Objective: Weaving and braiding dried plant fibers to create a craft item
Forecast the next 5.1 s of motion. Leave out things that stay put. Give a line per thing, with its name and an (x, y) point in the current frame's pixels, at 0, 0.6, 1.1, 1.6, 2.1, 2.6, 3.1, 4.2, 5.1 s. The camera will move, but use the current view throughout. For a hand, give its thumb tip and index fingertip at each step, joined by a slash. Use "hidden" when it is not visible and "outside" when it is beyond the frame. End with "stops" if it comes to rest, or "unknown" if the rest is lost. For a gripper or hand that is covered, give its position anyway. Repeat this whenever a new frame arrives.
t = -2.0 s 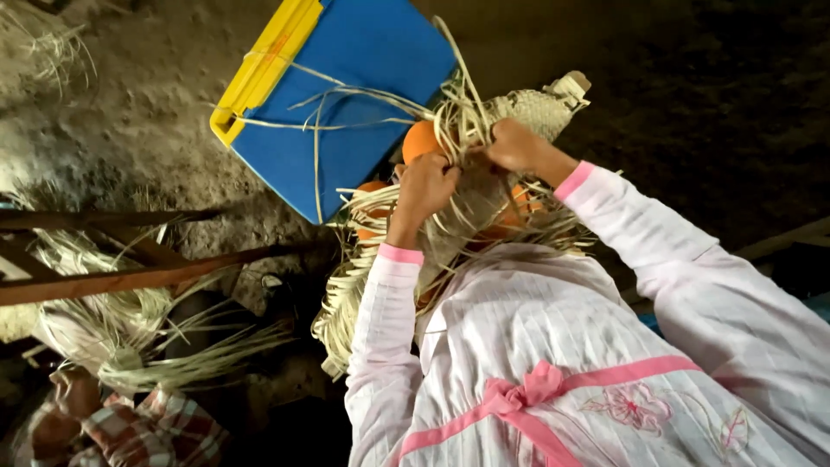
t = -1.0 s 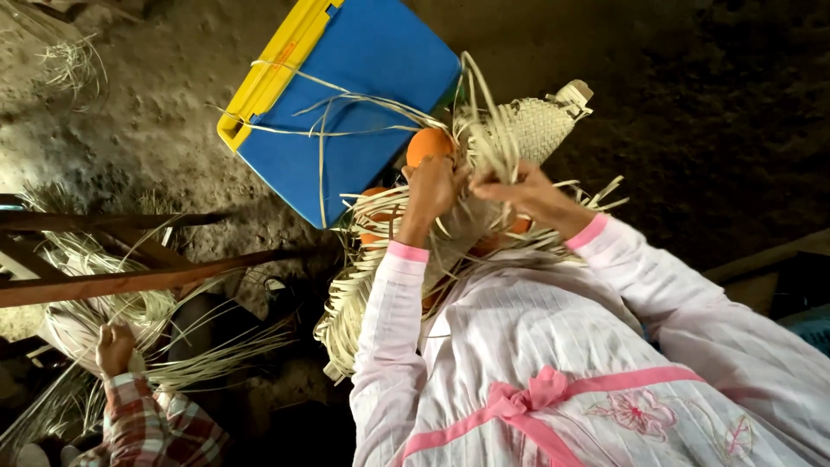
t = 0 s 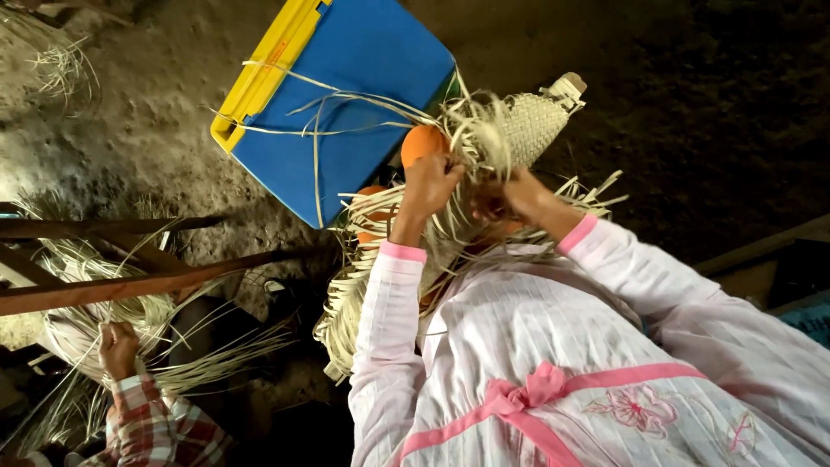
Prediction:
left hand: (463, 167)/(449, 180) (467, 171)/(451, 179) (465, 165)/(445, 180) (460, 166)/(443, 176) (460, 162)/(445, 171) (475, 163)/(451, 173) (473, 164)/(459, 171) (466, 169)/(451, 172) (475, 162)/(467, 163)
right hand: (481, 196)/(477, 180) (472, 152)/(497, 156) (467, 160)/(474, 165) (470, 162)/(477, 155) (480, 163)/(483, 157) (473, 180)/(476, 174) (481, 194)/(493, 206) (469, 147)/(494, 158) (502, 139)/(509, 162)

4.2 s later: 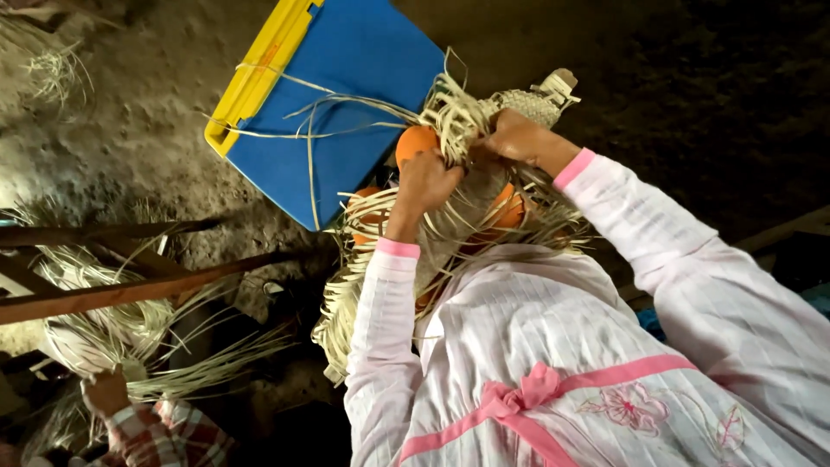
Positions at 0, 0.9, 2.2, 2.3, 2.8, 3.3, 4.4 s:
left hand: (458, 170)/(444, 174) (467, 163)/(460, 164) (470, 168)/(457, 175) (473, 168)/(452, 170) (472, 160)/(462, 163) (475, 167)/(469, 166) (655, 208)/(692, 178)
right hand: (461, 149)/(486, 159) (491, 141)/(499, 165) (486, 152)/(497, 158) (477, 144)/(492, 150) (496, 186)/(502, 191) (511, 170)/(511, 175) (510, 178)/(515, 181)

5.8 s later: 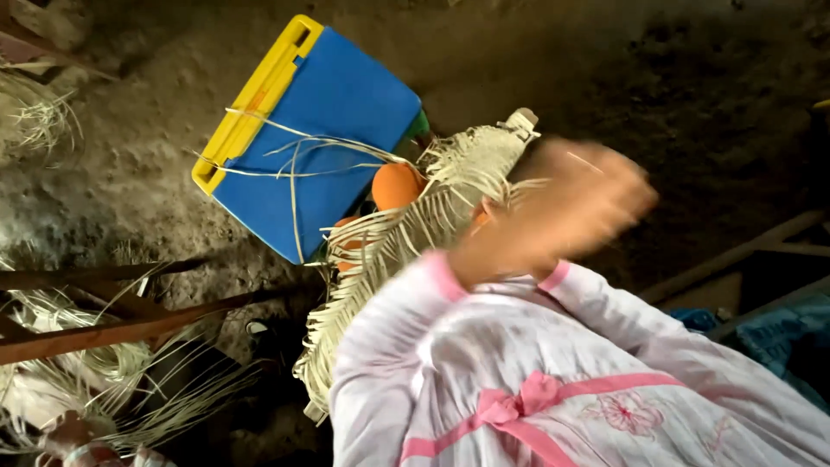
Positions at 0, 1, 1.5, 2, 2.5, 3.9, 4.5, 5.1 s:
partly woven straw piece with loose fibers: (412, 236) (412, 243) (426, 238) (429, 232) (434, 231) (433, 227) (437, 235) (433, 223)
left hand: (565, 182)/(578, 186) (488, 184)/(501, 173) (454, 155)/(465, 153) (514, 192)/(531, 166) (415, 120)/(437, 116) (280, 67)/(262, 54) (514, 187)/(551, 148) (362, 14)/outside
right hand: (486, 206)/(486, 225) (501, 229)/(510, 162) (503, 208)/(513, 209) (519, 204)/(516, 192) (522, 202)/(530, 202) (532, 219)/(546, 220) (529, 198)/(512, 186) (500, 241)/(502, 236)

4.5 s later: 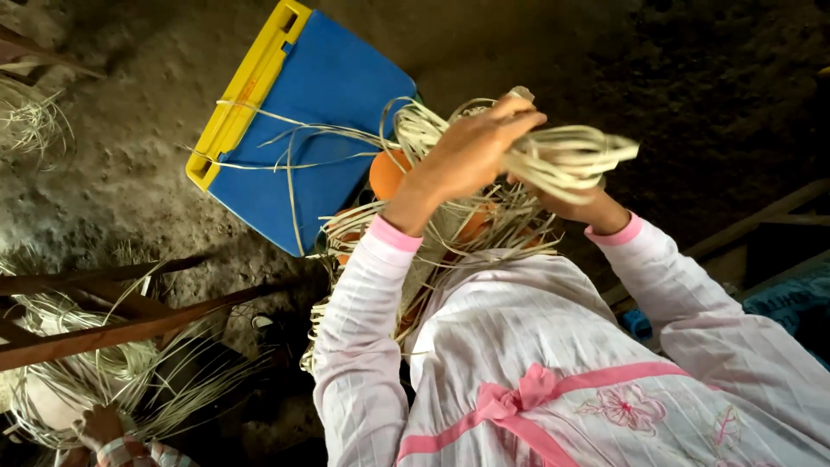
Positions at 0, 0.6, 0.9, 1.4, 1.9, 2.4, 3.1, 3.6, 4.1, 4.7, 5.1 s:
partly woven straw piece with loose fibers: (434, 221) (430, 207) (432, 206) (413, 227) (413, 233) (411, 235) (409, 235) (413, 235) stops
left hand: (511, 166)/(548, 123) outside (400, 106)/(367, 86) (482, 218)/(477, 210) (475, 226)/(476, 218) (474, 225)/(475, 219) (470, 225)/(472, 218) (439, 179)/(433, 154) (44, 318)/(11, 281) (400, 198)/(392, 182) (417, 184)/(403, 183)
right hand: (527, 177)/(509, 165) (500, 223)/(501, 218) (491, 196)/(490, 184) (452, 161)/(448, 157) (446, 155)/(453, 157) (443, 157)/(448, 154) (436, 167)/(446, 164) (453, 163)/(452, 166) (473, 175)/(467, 176) (406, 158)/(419, 160) (436, 110)/(446, 107)

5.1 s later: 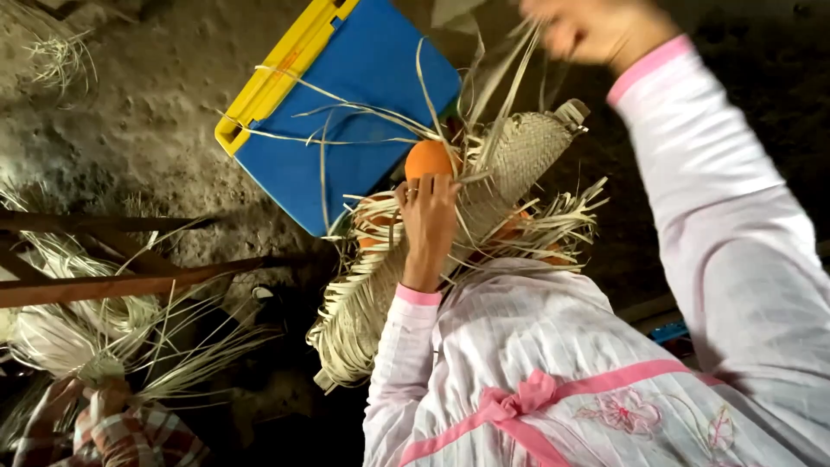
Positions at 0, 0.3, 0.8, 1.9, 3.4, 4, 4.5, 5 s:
partly woven straw piece with loose fibers: (454, 231) (454, 227) (440, 229) (437, 222) (447, 231) (445, 232) (453, 234) (453, 234)
left hand: (460, 184)/(446, 181) (438, 189)/(439, 185) (481, 189)/(481, 181) (260, 192)/(262, 186) (435, 179)/(438, 184) (451, 180)/(447, 186) (455, 188)/(452, 192) (463, 185)/(463, 187)
right hand: (497, 113)/(506, 111) (546, 111)/(552, 81) (493, 184)/(483, 175) (507, 153)/(499, 141) (444, 169)/(448, 160) (455, 197)/(453, 197) (463, 201)/(468, 210) (467, 201)/(469, 203)

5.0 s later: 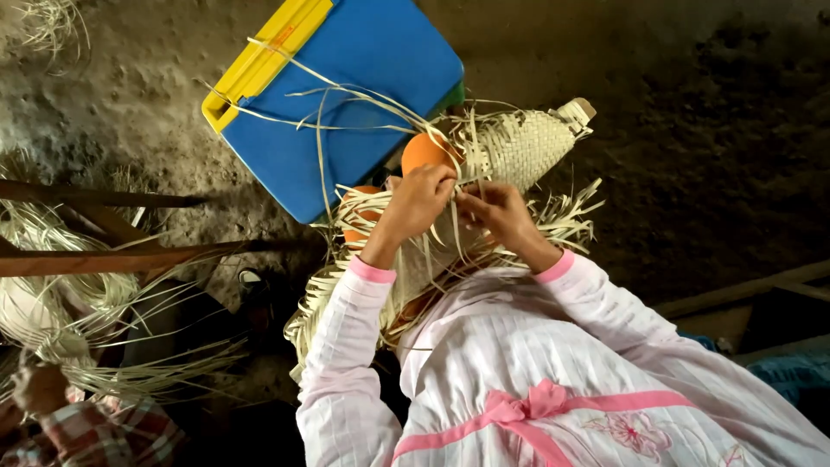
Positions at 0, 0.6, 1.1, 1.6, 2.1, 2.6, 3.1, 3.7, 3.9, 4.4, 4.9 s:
right hand: (457, 197)/(459, 198) (469, 139)/(475, 134) (453, 165)/(458, 153) (458, 202)/(466, 200) (471, 198)/(470, 186) (464, 198)/(485, 221) (462, 193)/(465, 196) (486, 139)/(502, 152) (473, 165)/(492, 174) (476, 181)/(478, 175) (469, 203)/(474, 198)

